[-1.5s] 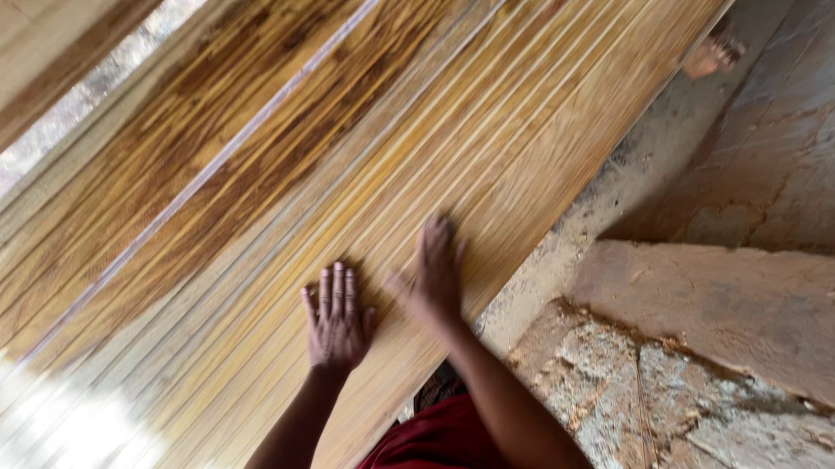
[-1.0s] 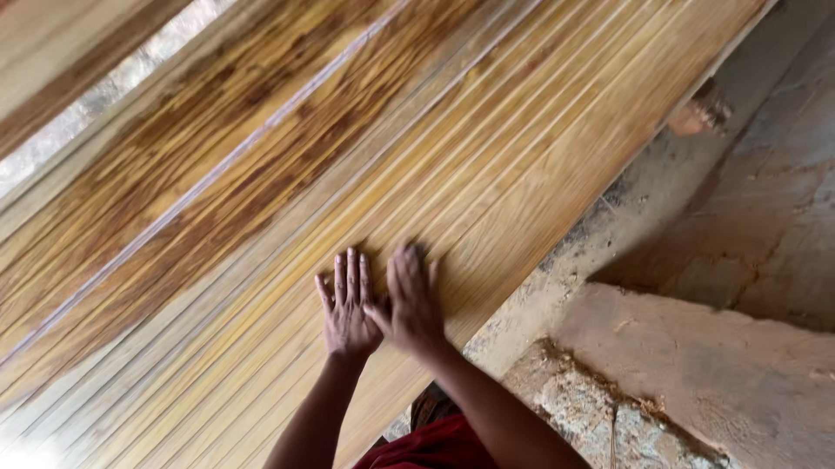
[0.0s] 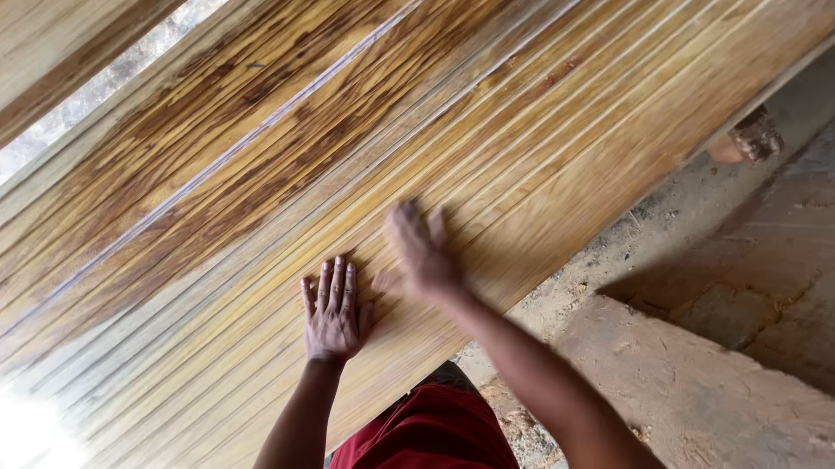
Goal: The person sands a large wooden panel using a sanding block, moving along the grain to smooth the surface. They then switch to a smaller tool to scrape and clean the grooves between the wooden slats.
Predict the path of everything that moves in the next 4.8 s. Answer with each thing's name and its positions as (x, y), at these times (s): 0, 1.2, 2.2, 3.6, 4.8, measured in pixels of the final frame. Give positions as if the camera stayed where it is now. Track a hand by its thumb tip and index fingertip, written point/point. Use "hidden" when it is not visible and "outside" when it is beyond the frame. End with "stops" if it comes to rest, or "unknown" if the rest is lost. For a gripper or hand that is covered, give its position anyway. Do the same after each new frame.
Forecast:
small gray sanding block: (410, 212) (490, 205) (497, 208) (565, 131) (635, 157)
left hand: (368, 302)/(347, 264) (449, 254)/(435, 207) (462, 255)/(449, 215) (492, 244)/(476, 199) (601, 170)/(590, 123)
right hand: (394, 265)/(393, 203) (483, 215)/(522, 171) (477, 248)/(496, 191) (546, 165)/(560, 119) (613, 187)/(639, 133)

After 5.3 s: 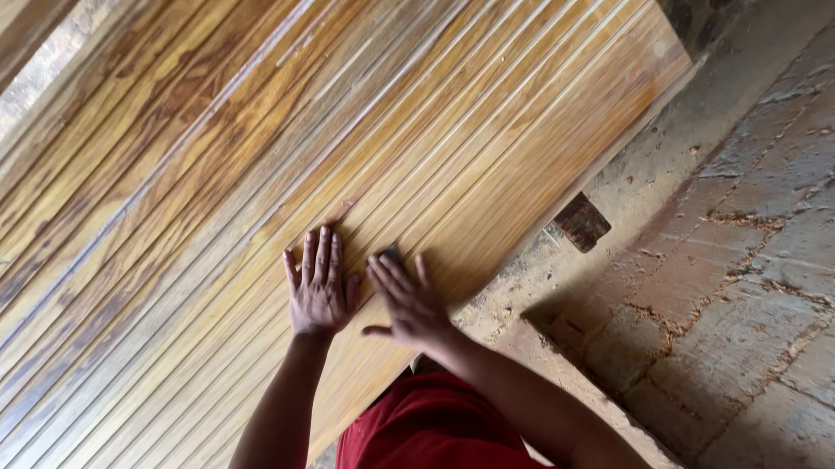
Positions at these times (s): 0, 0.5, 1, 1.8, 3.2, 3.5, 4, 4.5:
small gray sanding block: (390, 259) (427, 213) (525, 91) (537, 73) (454, 103) outside outside (425, 29)
left hand: (358, 274)/(334, 233) (375, 268)/(350, 226) (440, 203)/(414, 157) (456, 191)/(430, 145) (441, 207)/(413, 164) (356, 221)/(308, 219) (351, 222)/(300, 232) (355, 219)/(303, 227)
right hand: (368, 310)/(390, 241) (396, 256)/(429, 194) (479, 146)/(518, 90) (496, 115)/(548, 38) (460, 128)/(457, 71) (459, 28)/outside (429, 49)/outside (403, 97)/(422, 13)

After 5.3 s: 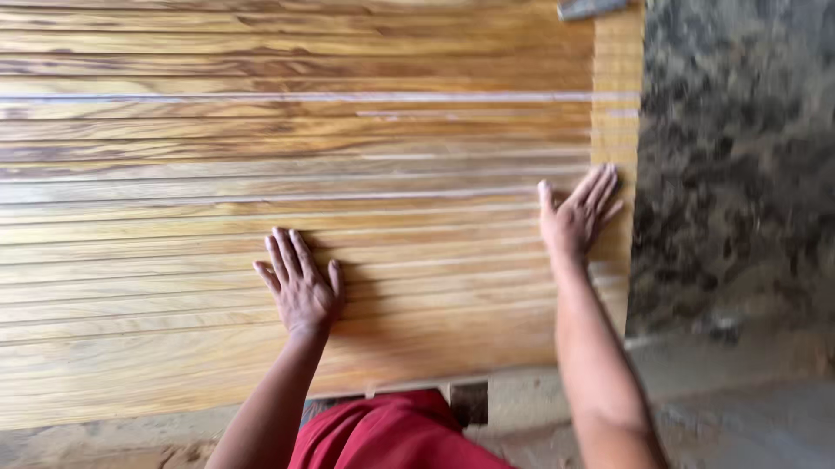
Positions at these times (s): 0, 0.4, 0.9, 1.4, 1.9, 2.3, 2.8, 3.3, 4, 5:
small gray sanding block: (604, 179) (486, 184) (451, 195) (455, 206) (357, 220) (196, 223) (201, 233) (138, 231) (216, 250) (64, 230)
left hand: (334, 265)/(288, 236) (325, 270)/(281, 242) (199, 269)/(149, 252) (178, 278)/(126, 257) (135, 282)/(84, 279) (130, 287)/(81, 283) (128, 287)/(78, 281) (120, 299)/(71, 289) outside outside
right hand: (516, 188)/(582, 164) (416, 227)/(467, 180) (383, 217)/(430, 179) (382, 232)/(429, 192) (307, 265)/(338, 214) (174, 285)/(194, 221) (183, 304)/(203, 238) (135, 299)/(157, 234) (179, 283)/(212, 226) (45, 302)/(71, 226)

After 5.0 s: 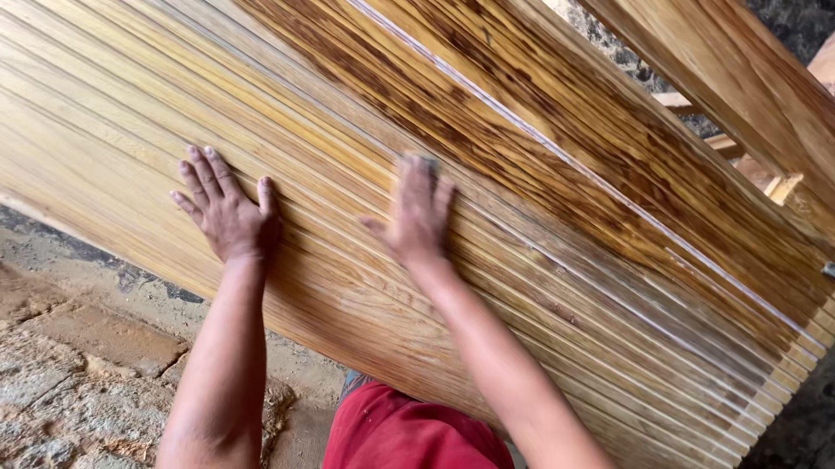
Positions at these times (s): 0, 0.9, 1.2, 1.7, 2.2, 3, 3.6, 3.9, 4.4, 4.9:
small gray sanding block: (423, 169) (366, 133) (430, 189) (359, 184) (267, 113) (380, 151) (307, 120) (290, 150) (206, 117) (191, 110)
left hand: (263, 177)/(204, 151) (274, 185)/(217, 160) (274, 189)/(218, 163) (191, 180)/(140, 152) (142, 126)/(90, 95) (152, 131)/(99, 100) (166, 149)/(123, 120) (77, 113)/(27, 82) (53, 103)/outside (45, 107)/(9, 73)
right hand: (370, 222)/(418, 164) (305, 189)/(367, 132) (358, 207)/(418, 161) (297, 225)/(349, 173) (218, 190)/(268, 125) (298, 169)/(368, 133) (231, 134)/(300, 105) (224, 173)/(286, 127) (142, 178)/(197, 113) (142, 166)/(185, 108)

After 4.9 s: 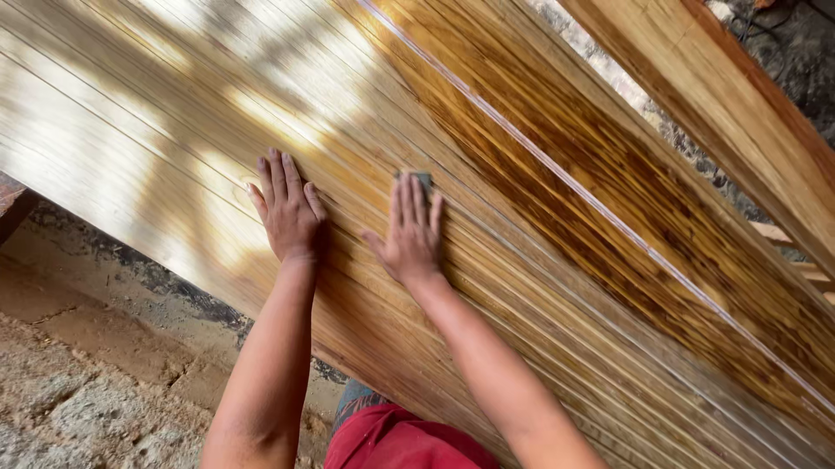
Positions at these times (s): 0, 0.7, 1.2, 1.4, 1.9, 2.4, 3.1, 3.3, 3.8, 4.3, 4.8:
small gray sanding block: (416, 186) (501, 213) (432, 185) (403, 180) (405, 189) (367, 172) (310, 147) (371, 182) (326, 175) (324, 182) (344, 183)
left hand: (308, 180)/(283, 149) (314, 189)/(280, 163) (290, 175)/(260, 143) (218, 132)/(172, 104) (229, 130)/(173, 104) (258, 159)/(206, 139) (235, 156)/(188, 132) (214, 141)/(164, 114) (293, 177)/(255, 139) (350, 221)/(320, 174) (353, 233)/(335, 170)
right hand: (369, 230)/(407, 183) (439, 234)/(494, 199) (374, 201)/(431, 167) (339, 191)/(403, 173) (345, 204)/(406, 179) unknown

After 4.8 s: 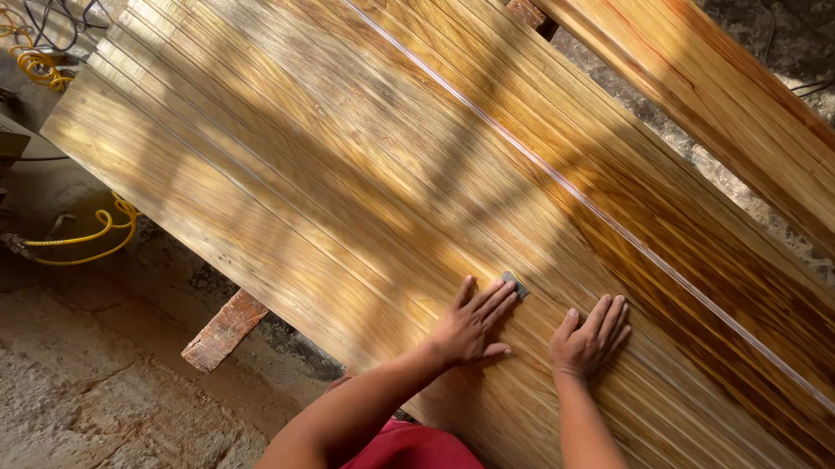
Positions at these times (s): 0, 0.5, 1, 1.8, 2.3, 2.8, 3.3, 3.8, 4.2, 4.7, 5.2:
small gray sanding block: (510, 288) (526, 287) (542, 286) (381, 123) (328, 61) (326, 53) (237, 33) (225, 49) (393, 181) (299, 83) (377, 105)
left hand: (508, 337)/(502, 273) (523, 336)/(523, 276) (534, 337)/(534, 277) (442, 184)/(405, 133) (389, 121)/(349, 75) (373, 73)/(335, 48) (302, 66)/(253, 45) (314, 105)/(264, 73) (425, 225)/(405, 174) (357, 113)/(312, 70) (408, 157)/(396, 104)
right hand: (575, 307)/(611, 293) (588, 305)/(625, 294) (593, 306)/(629, 297) (541, 230)/(577, 226) (539, 213)/(581, 215) (567, 232)/(612, 235) (541, 230)/(583, 228) (551, 233)/(593, 231) stops

